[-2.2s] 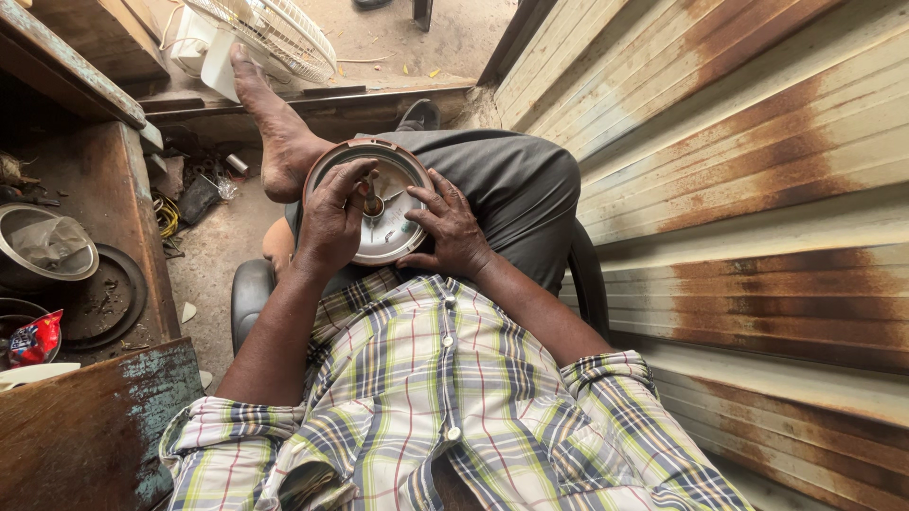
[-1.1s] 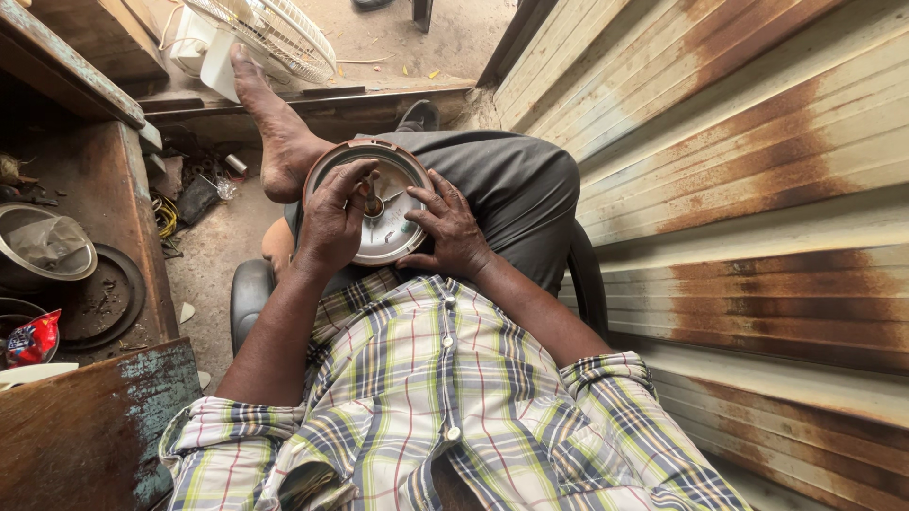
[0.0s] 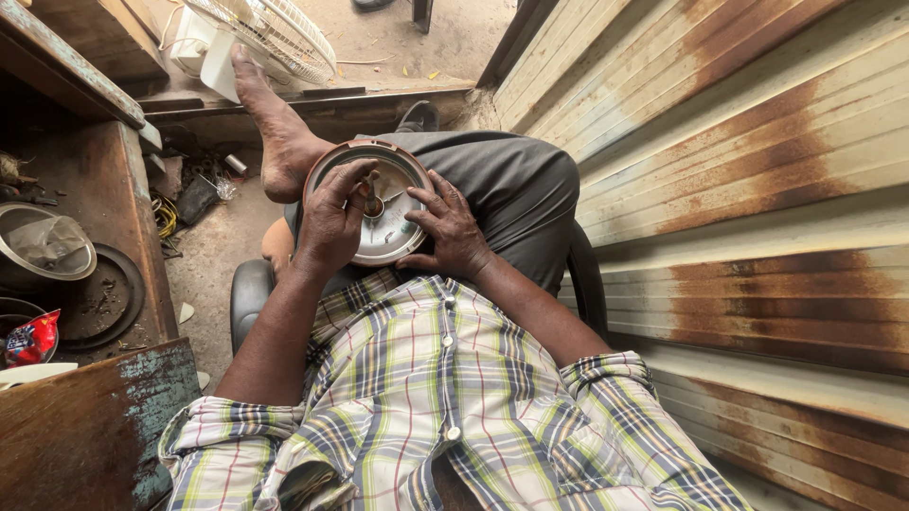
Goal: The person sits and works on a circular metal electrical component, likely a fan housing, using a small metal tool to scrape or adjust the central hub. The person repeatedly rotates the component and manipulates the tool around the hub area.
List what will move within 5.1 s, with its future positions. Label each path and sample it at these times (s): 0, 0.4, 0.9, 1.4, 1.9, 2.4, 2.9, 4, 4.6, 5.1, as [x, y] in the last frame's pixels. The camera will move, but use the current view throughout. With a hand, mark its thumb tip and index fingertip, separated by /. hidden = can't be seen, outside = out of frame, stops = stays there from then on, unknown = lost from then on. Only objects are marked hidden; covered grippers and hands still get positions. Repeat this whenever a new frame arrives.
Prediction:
left hand: [367, 184]/[375, 161] [367, 184]/[375, 161] [366, 186]/[362, 150] [365, 194]/[359, 158] [225, 390]/[211, 371] outside/[297, 502] outside/[313, 500] [277, 485]/[322, 464] [260, 491]/[296, 474] [257, 488]/[294, 467]
right hand: [398, 266]/[410, 217] [398, 266]/[410, 217] [402, 249]/[411, 188] [375, 205]/[361, 177] [379, 199]/[377, 182] [376, 196]/[378, 177] [376, 197]/[378, 175] [373, 203]/[378, 183] stops

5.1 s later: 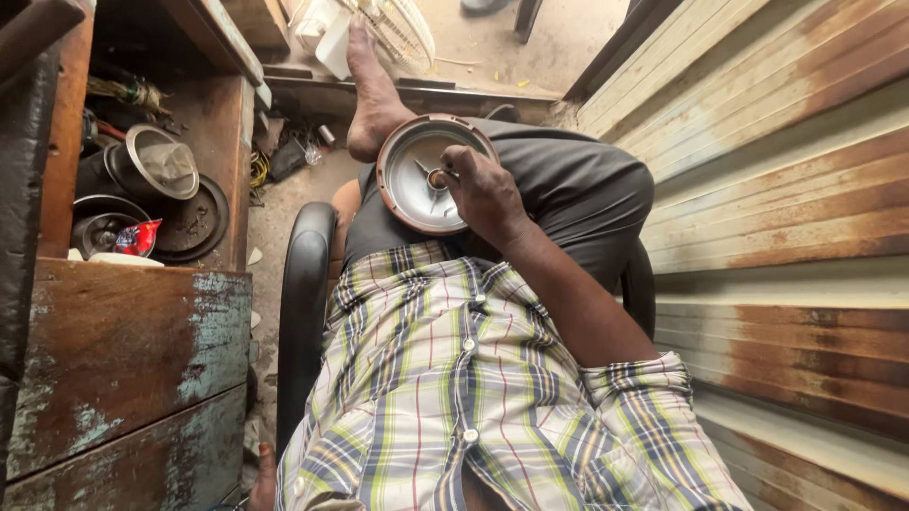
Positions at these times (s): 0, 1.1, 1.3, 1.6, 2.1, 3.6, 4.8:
round metal fan housing: [439, 175] [438, 172] [438, 174] [436, 172] [437, 170] [440, 194] [441, 196]
left hand: [271, 420]/[307, 415] [254, 419]/[297, 411] [239, 400]/[282, 406] [180, 395]/[232, 392] [238, 347]/[243, 337] [403, 185]/[393, 170] [405, 187]/[392, 172]
right hand: [436, 178]/[450, 156] [436, 177]/[448, 156] [438, 178]/[450, 156] [435, 177]/[450, 158] [442, 168]/[449, 153] [433, 189]/[433, 167] [436, 196]/[426, 161]

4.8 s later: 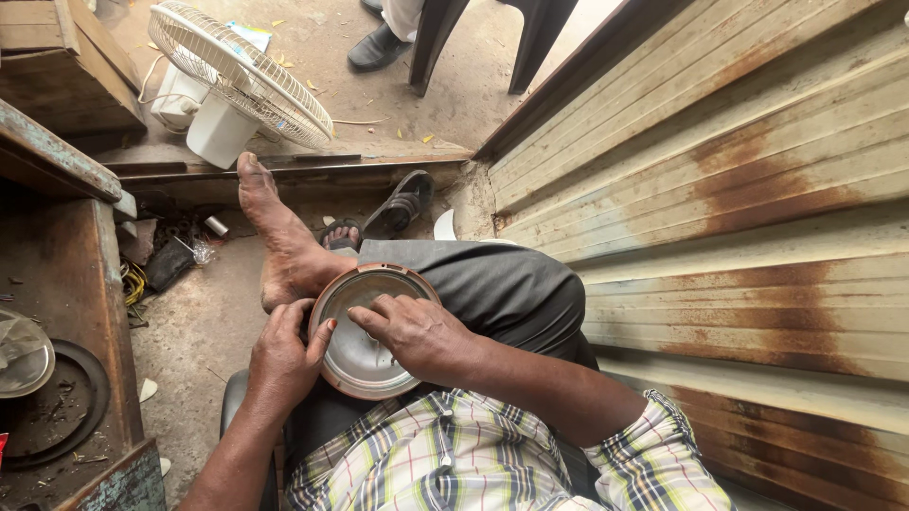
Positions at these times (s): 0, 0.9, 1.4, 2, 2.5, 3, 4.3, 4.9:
left hand: [332, 323]/[311, 303] outside outside/[354, 480] [317, 339]/[295, 316] [316, 336]/[293, 316] [316, 335]/[293, 314] [313, 335]/[291, 315] [312, 342]/[291, 319]
right hand: [373, 346]/[353, 310] [370, 348]/[364, 310] [378, 337]/[354, 311] [349, 348]/[353, 325] [350, 342]/[362, 321] [349, 337]/[359, 320] [354, 339]/[341, 322] [347, 336]/[353, 324]

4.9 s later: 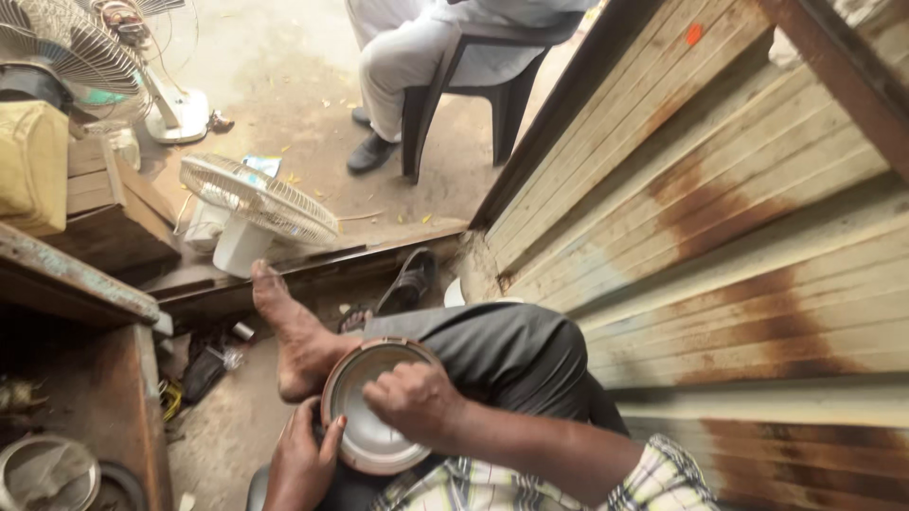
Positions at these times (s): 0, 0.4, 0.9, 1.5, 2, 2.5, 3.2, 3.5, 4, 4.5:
round metal fan housing: [386, 406] [388, 394] [389, 396] [391, 395] [388, 386] stops
left hand: [340, 417]/[319, 396] [343, 406]/[323, 386] [344, 407]/[323, 387] [349, 408]/[330, 389] [342, 402]/[320, 379] [346, 400]/[323, 378] [343, 398]/[319, 376] [343, 408]/[322, 386] stops
right hand: [370, 405]/[375, 393] [377, 405]/[369, 395] [376, 404]/[380, 395] [376, 401]/[384, 387] [372, 391]/[384, 381] [365, 389]/[379, 374] [372, 394]/[371, 369] [371, 392]/[380, 384] stops

